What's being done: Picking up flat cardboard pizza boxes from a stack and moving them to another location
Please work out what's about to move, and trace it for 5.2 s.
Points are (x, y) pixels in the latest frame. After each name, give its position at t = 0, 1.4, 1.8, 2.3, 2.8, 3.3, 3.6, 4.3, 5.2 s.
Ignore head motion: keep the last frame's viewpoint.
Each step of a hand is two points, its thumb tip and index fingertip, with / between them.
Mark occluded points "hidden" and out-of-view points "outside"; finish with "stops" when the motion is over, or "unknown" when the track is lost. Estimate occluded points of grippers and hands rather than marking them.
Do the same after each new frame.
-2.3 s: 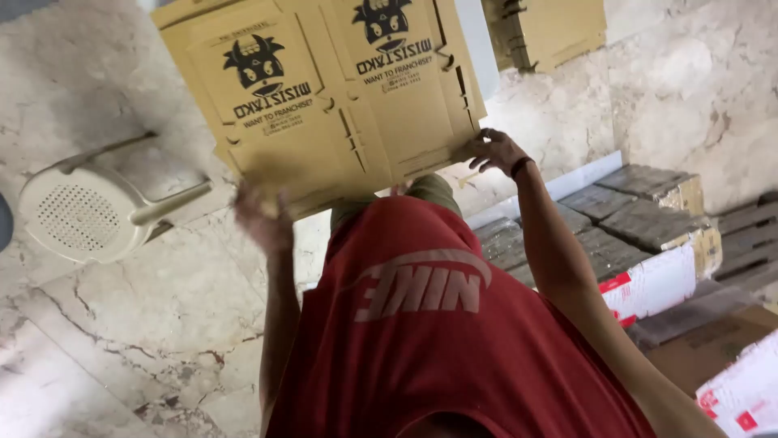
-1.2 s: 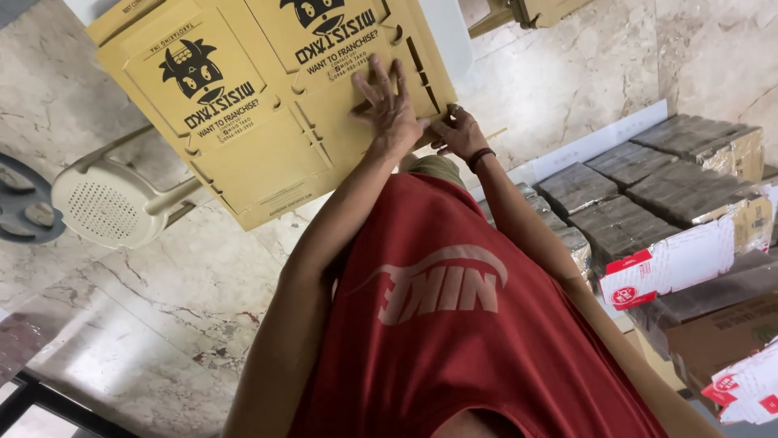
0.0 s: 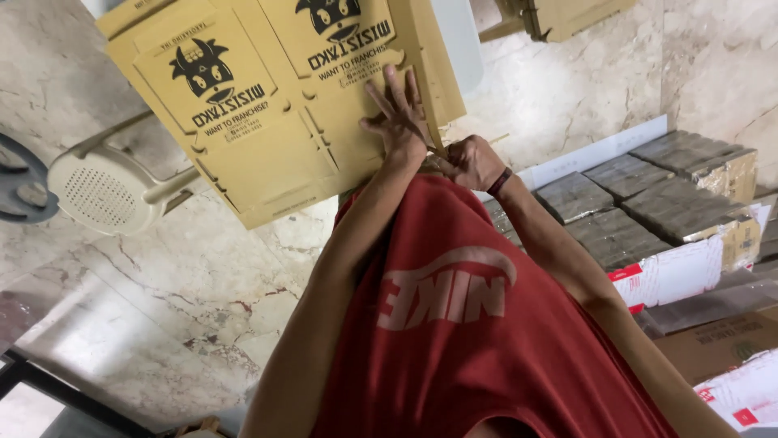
printed cardboard box blanks: (360, 75) (371, 106) (361, 99) (367, 107) (368, 99) (364, 99) (377, 72) (365, 61) (373, 67)
die-cut cardboard sheet frame: (295, 103) (305, 105) (302, 101) (309, 110) (311, 105) (313, 109) (317, 100) (304, 99) (313, 110)
printed cardboard box blanks: (237, 124) (245, 119) (243, 116) (248, 125) (243, 121) (249, 123) (256, 120) (243, 120) (243, 120)
left hand: (419, 120)/(407, 71) (354, 148)/(394, 126) (348, 147)/(395, 128) (349, 147)/(397, 132) (347, 134)/(395, 109) (365, 135)/(394, 105) (353, 130)/(393, 103) (440, 31)/(389, 15) (284, 89)/(293, 95)
right hand: (433, 157)/(457, 171) (346, 184)/(344, 192) (347, 183)/(338, 194) (359, 169)/(352, 184) (360, 175)/(361, 191) (359, 172)/(360, 202) (388, 175)/(381, 172) (441, 113)/(448, 99) (437, 124)/(436, 131)

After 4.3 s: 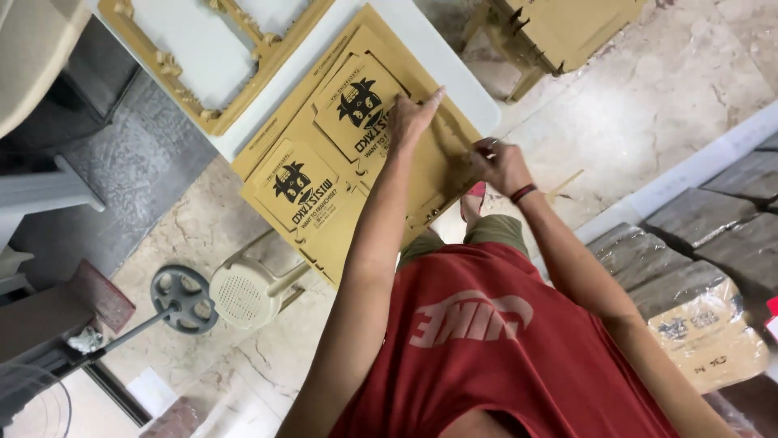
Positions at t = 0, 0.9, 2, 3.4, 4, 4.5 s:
printed cardboard box blanks: (395, 136) (402, 139) (635, 107) outside outside outside
die-cut cardboard sheet frame: (359, 180) (363, 184) (352, 175) (364, 148) stops
left hand: (446, 95)/(409, 101) (333, 169)/(341, 173) (438, 124)/(419, 108) outside outside unknown
right hand: (467, 155)/(471, 143) (467, 165)/(474, 174) (715, 126)/(715, 174) outside (619, 9)/outside (591, 62)/(599, 57)

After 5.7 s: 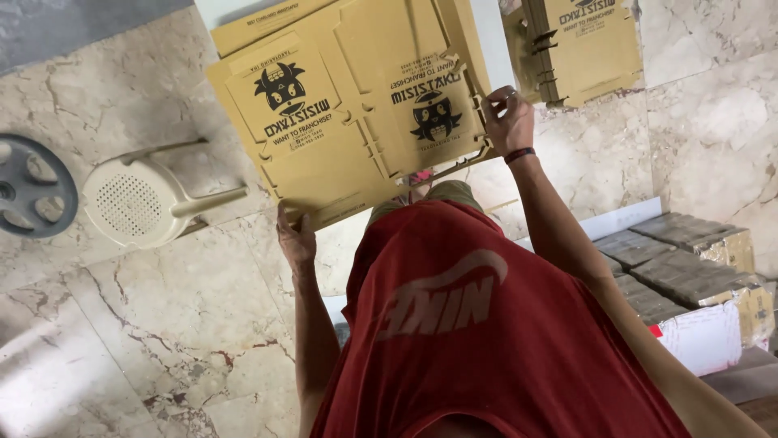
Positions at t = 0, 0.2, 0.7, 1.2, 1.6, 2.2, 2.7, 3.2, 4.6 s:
left hand: (305, 215)/(279, 203) (301, 217)/(277, 202) (297, 220)/(283, 204) (281, 210)/(269, 194) stops
right hand: (485, 100)/(488, 100) (489, 96)/(493, 94) (471, 82)/(462, 56) (471, 76)/(443, 51) (481, 74)/(449, 51) (480, 71)/(458, 49) (475, 66)/(453, 50) (470, 69)/(451, 49) (496, 103)/(506, 89)

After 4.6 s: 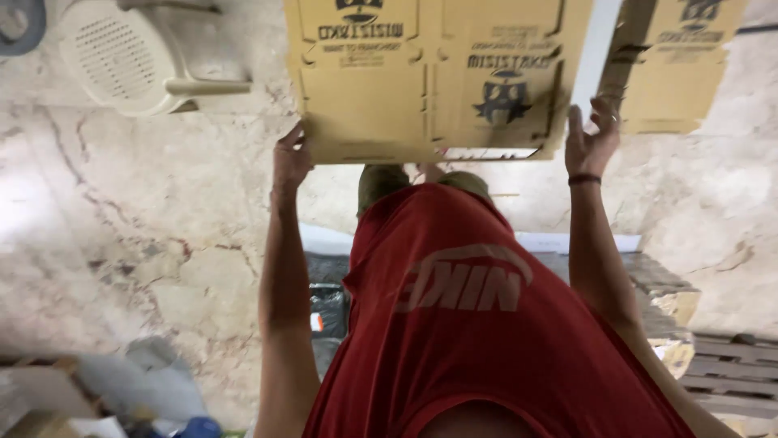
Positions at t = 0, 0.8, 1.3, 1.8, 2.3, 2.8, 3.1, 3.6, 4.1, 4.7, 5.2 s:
die-cut cardboard sheet frame: (429, 51) (406, 67) (416, 73) (420, 74) (415, 72) (418, 66) (418, 71) (420, 69) (419, 76) (416, 74) (408, 110)
printed cardboard box blanks: (361, 55) (350, 69) (352, 65) (354, 62) (350, 61) (354, 60) (353, 66) (358, 66) (349, 71) (353, 57) (350, 65)
left hand: (309, 139)/(304, 121) (414, 141)/(389, 76) (405, 137)/(395, 78) (414, 149)/(421, 145) (414, 148)/(426, 146) (412, 155)/(422, 146) (397, 157)/(416, 123) (399, 162)/(410, 106) (390, 153)/(409, 96) (375, 130)/(408, 105) (324, 123)/(370, 154)
right hand: (573, 111)/(591, 101) (406, 155)/(399, 153) (416, 156)/(408, 163) (415, 156)/(418, 162) (416, 148)/(417, 155) (414, 155)/(414, 163) (414, 159)/(413, 165) (407, 156)/(398, 167) (406, 160)/(401, 159) (396, 165)/(381, 177) (349, 157)/(338, 173)

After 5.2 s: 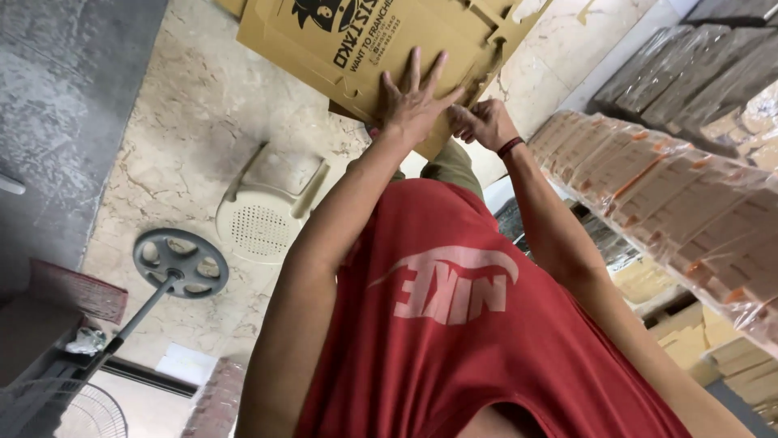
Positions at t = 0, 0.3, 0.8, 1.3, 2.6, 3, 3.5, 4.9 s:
die-cut cardboard sheet frame: (456, 10) (460, 37) (446, 40) (439, 28) outside outside outside outside
left hand: (407, 108)/(464, 87) (405, 111)/(464, 90) (420, 131)/(453, 74) (402, 119)/(457, 81) (412, 124)/(454, 77) (438, 96)/(450, 63) outside (543, 9)/outside
right hand: (452, 109)/(455, 132) (452, 111)/(451, 137) (426, 149)/(424, 165) (432, 139)/(418, 156) (432, 133)/(414, 162) (440, 165)/(436, 169) (533, 171)/(536, 160) outside

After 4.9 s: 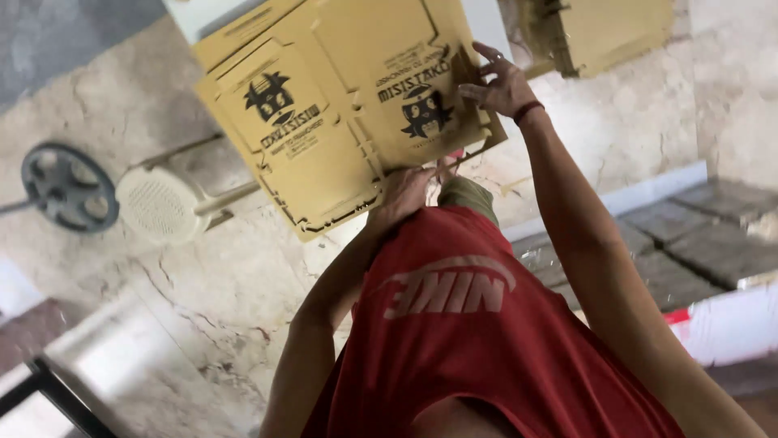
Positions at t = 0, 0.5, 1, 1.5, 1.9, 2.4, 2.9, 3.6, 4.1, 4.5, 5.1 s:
die-cut cardboard sheet frame: (355, 116) (354, 102) (350, 102) (352, 103) (351, 107) (351, 107) (312, 70) (330, 76) outside (364, 89) (364, 95)
left hand: (420, 184)/(442, 172) (395, 172)/(390, 149) (267, 182)/(259, 141) (267, 180)/(261, 145) (263, 177)/(263, 154) (254, 176)/(254, 158) (202, 167)/(209, 151) (214, 156)/(220, 128) (60, 166)/(71, 123) (268, 141)/(272, 122) (271, 148)/(274, 116)
right hand: (463, 92)/(475, 49) (458, 49)/(438, 34) (465, 45)/(458, 36) (466, 39)/(456, 38) (467, 48)/(445, 40) (482, 22)/(461, 16) outside outside outside (496, 31)/(467, 21) (493, 40)/(475, 20)

